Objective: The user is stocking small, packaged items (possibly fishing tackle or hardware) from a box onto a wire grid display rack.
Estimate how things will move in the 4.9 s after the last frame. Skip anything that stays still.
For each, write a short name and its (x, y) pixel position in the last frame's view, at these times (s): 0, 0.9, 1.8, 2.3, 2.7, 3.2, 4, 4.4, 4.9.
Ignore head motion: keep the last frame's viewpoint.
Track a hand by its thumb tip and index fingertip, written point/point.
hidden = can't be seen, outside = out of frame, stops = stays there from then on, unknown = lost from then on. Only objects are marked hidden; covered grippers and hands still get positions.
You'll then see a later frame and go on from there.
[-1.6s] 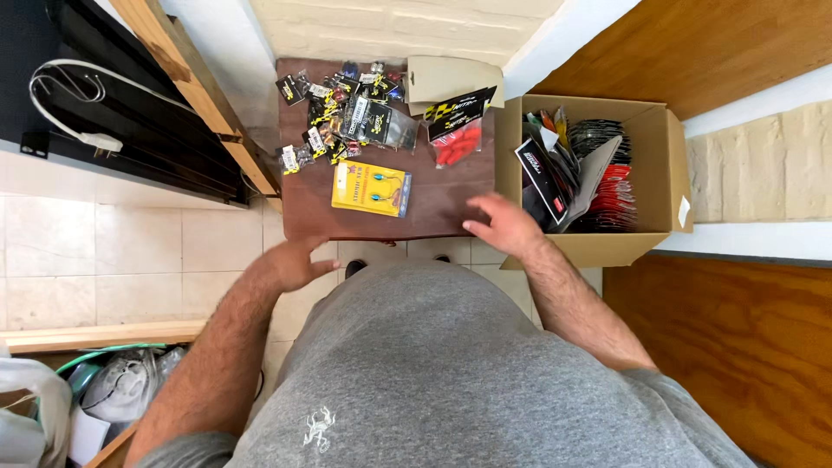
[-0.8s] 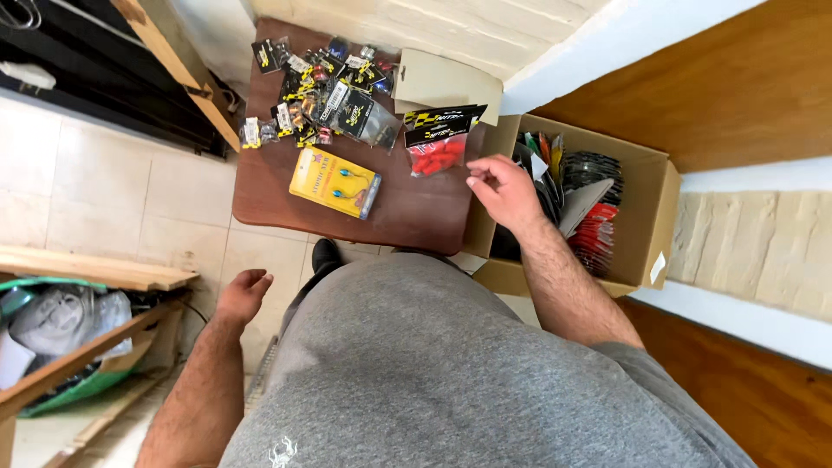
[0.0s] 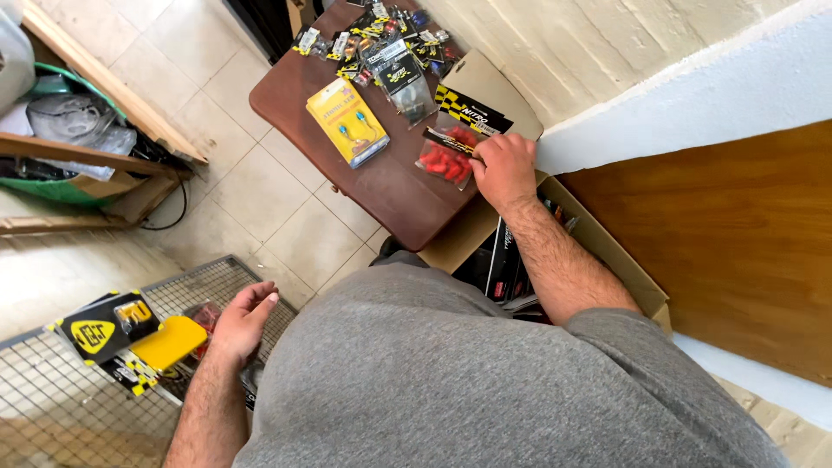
black-header packet of red parts: (447, 156) (297, 463) outside outside outside outside outside outside outside
left hand: (275, 297)/(272, 285) outside outside outside outside outside outside outside outside
right hand: (471, 164)/(477, 155) (294, 452)/(294, 449) outside outside outside outside outside outside outside

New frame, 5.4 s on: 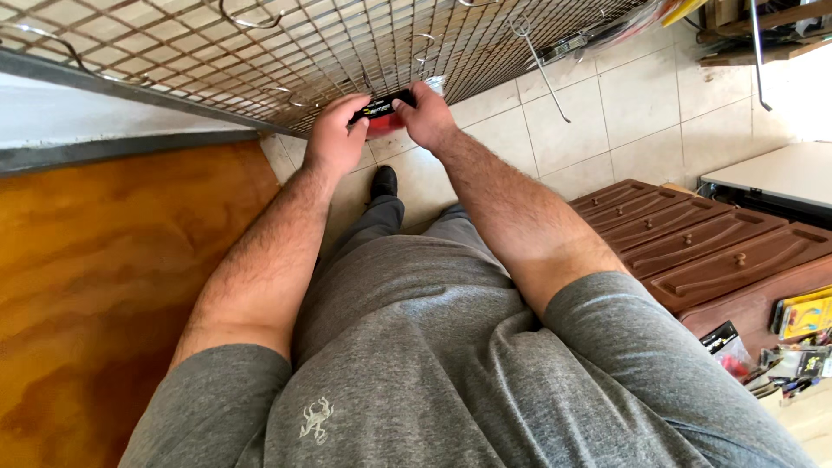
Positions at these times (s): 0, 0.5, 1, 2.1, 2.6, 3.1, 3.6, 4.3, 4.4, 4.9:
checkered Nitro packet of black parts: (747, 393) (747, 393) (747, 393) (727, 326) (432, 178) (381, 138) (373, 125) (378, 117) stops
left hand: (363, 118)/(368, 96) (406, 189)/(409, 166) (581, 228)/(586, 224) (479, 216)/(484, 205) (364, 154)/(363, 128) (352, 133)/(353, 130) (349, 124)/(344, 123) (456, 192)/(452, 181) (487, 198)/(488, 193) (648, 278)/(646, 273)
right hand: (396, 102)/(402, 101) (509, 228)/(510, 223) (712, 387)/(715, 385) (759, 364)/(754, 358) (456, 175)/(457, 176) (405, 122)/(404, 131) (392, 110)/(397, 119) (565, 279)/(566, 276) (606, 310)/(606, 306) (694, 389)/(735, 385)

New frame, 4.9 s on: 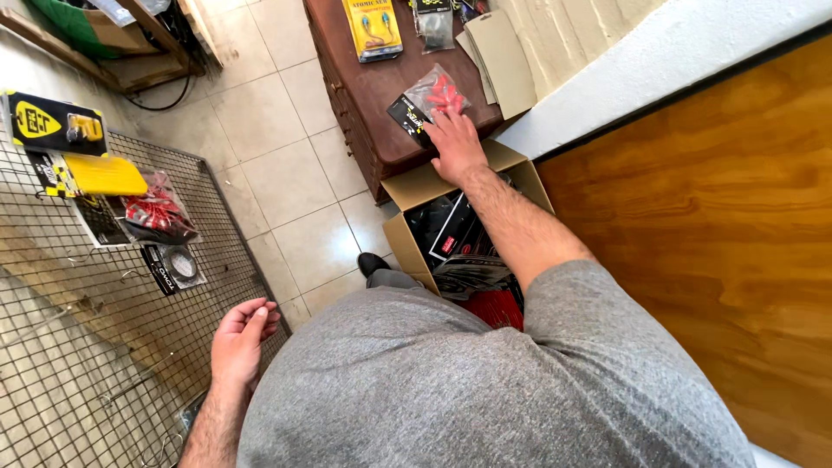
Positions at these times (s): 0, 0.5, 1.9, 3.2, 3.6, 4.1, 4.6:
checkered Nitro packet of red parts: (430, 104) (438, 95) outside (211, 459) stops
left hand: (263, 310)/(266, 303) (256, 314)/(258, 306) outside outside (247, 408)/(247, 403) (249, 357)/(250, 353) (260, 379)/(260, 376)
right hand: (436, 161)/(425, 124) (449, 113)/(443, 106) (180, 467)/(182, 462) (333, 329)/(332, 324) (397, 223)/(399, 221) (391, 41)/(414, 28) (392, 31)/(391, 23)

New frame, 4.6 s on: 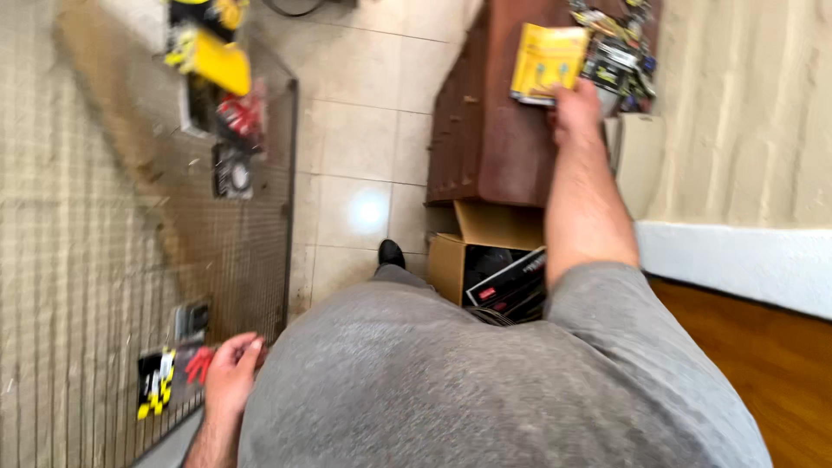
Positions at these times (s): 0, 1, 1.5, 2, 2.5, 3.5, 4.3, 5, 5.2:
yellow blister pack of blue bulbs: (550, 64) (177, 434) (152, 449) (140, 461) (116, 464) hidden hidden (124, 462) (124, 462)
yellow blister pack of amber bulbs: hidden (540, 73) (540, 73) (540, 73) (540, 73) (540, 73) (561, 71) (233, 348) (177, 453)
left hand: (257, 342)/(256, 337) outside outside outside outside (251, 331)/(251, 323) (278, 320)/(278, 313) (224, 425)/(196, 398) (189, 452)/(206, 448)
right hand: (552, 87)/(556, 79) (208, 437)/(195, 427) (192, 426)/(180, 428) (182, 432)/(177, 428) (250, 408)/(250, 390) (548, 142)/(561, 136) (548, 93)/(559, 91) (283, 340)/(273, 317) (245, 397)/(234, 381)

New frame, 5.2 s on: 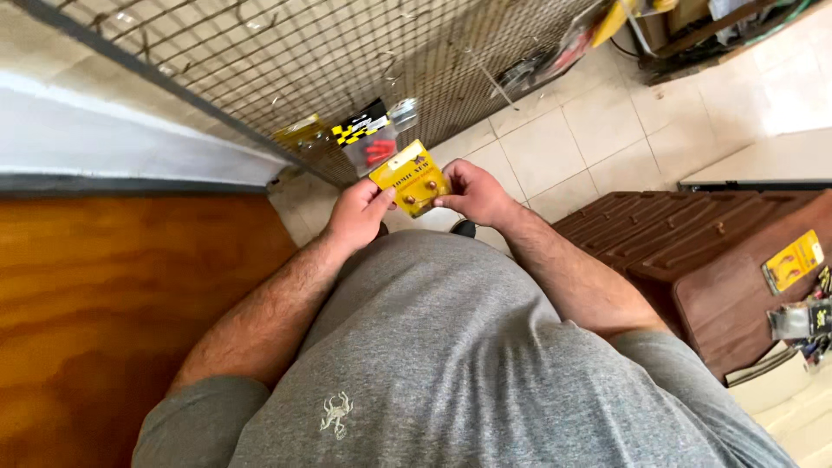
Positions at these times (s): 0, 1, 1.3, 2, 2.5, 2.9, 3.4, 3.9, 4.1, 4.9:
yellow blister pack of amber bulbs: (411, 179) (307, 157) (303, 140) (317, 136) (317, 136) (317, 136) (317, 136) (317, 136) (317, 136) hidden
yellow blister pack of amber bulbs: (793, 261) (793, 261) (793, 261) (793, 261) (793, 261) (792, 259) (794, 274) (610, 175) (519, 164) (311, 161)
left hand: (398, 187)/(400, 199) (290, 158)/(292, 156) (293, 151)/(289, 149) (412, 174)/(412, 170) (602, 194)/(606, 191) (603, 198)/(604, 196) (607, 205)/(611, 202) (625, 175)/(635, 159) (519, 154)/(524, 151) (284, 161)/(286, 160)
right hand: (436, 203)/(444, 185) (334, 174)/(337, 169) (349, 176)/(352, 160) (611, 264)/(611, 263) (770, 288)/(780, 298) (777, 259)/(817, 287) (791, 286)/(818, 293) (628, 228)/(663, 201) (554, 209)/(575, 173) (311, 144)/(322, 148)

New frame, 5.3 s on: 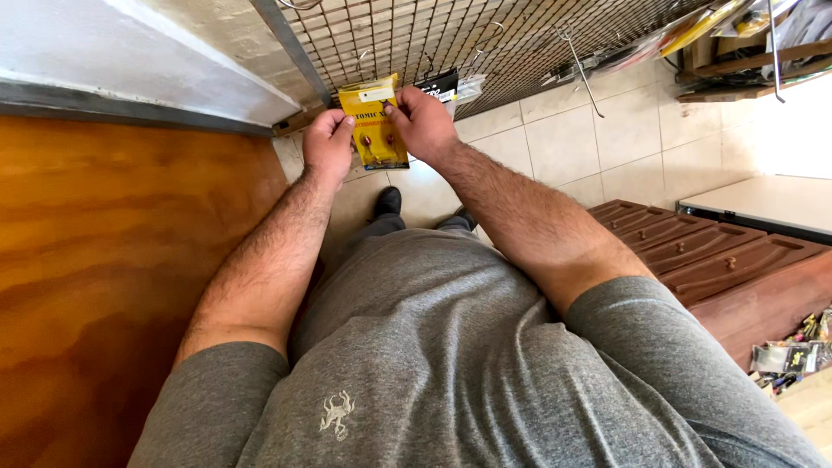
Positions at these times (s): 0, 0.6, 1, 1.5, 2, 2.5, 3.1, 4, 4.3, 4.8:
yellow blister pack of amber bulbs: (374, 124) (370, 122) (380, 121) (385, 125) (390, 129) (389, 131) (390, 130) (384, 111) (380, 101) (412, 128)
left hand: (353, 118)/(356, 117) (345, 114)/(348, 113) (357, 117)/(357, 120) (371, 110)/(376, 94) (381, 108)/(391, 92) (383, 101)/(385, 93) (381, 102)/(385, 96) (364, 113)/(360, 110) (362, 118)/(345, 113) (463, 176)/(467, 168)
right hand: (389, 107)/(394, 112) (380, 103)/(391, 113) (396, 108)/(402, 115) (402, 109)/(406, 112) (407, 110)/(415, 116) (407, 110)/(410, 115) (405, 109)/(412, 116) (409, 100)/(409, 102) (443, 162)/(446, 159) (569, 280)/(568, 278)

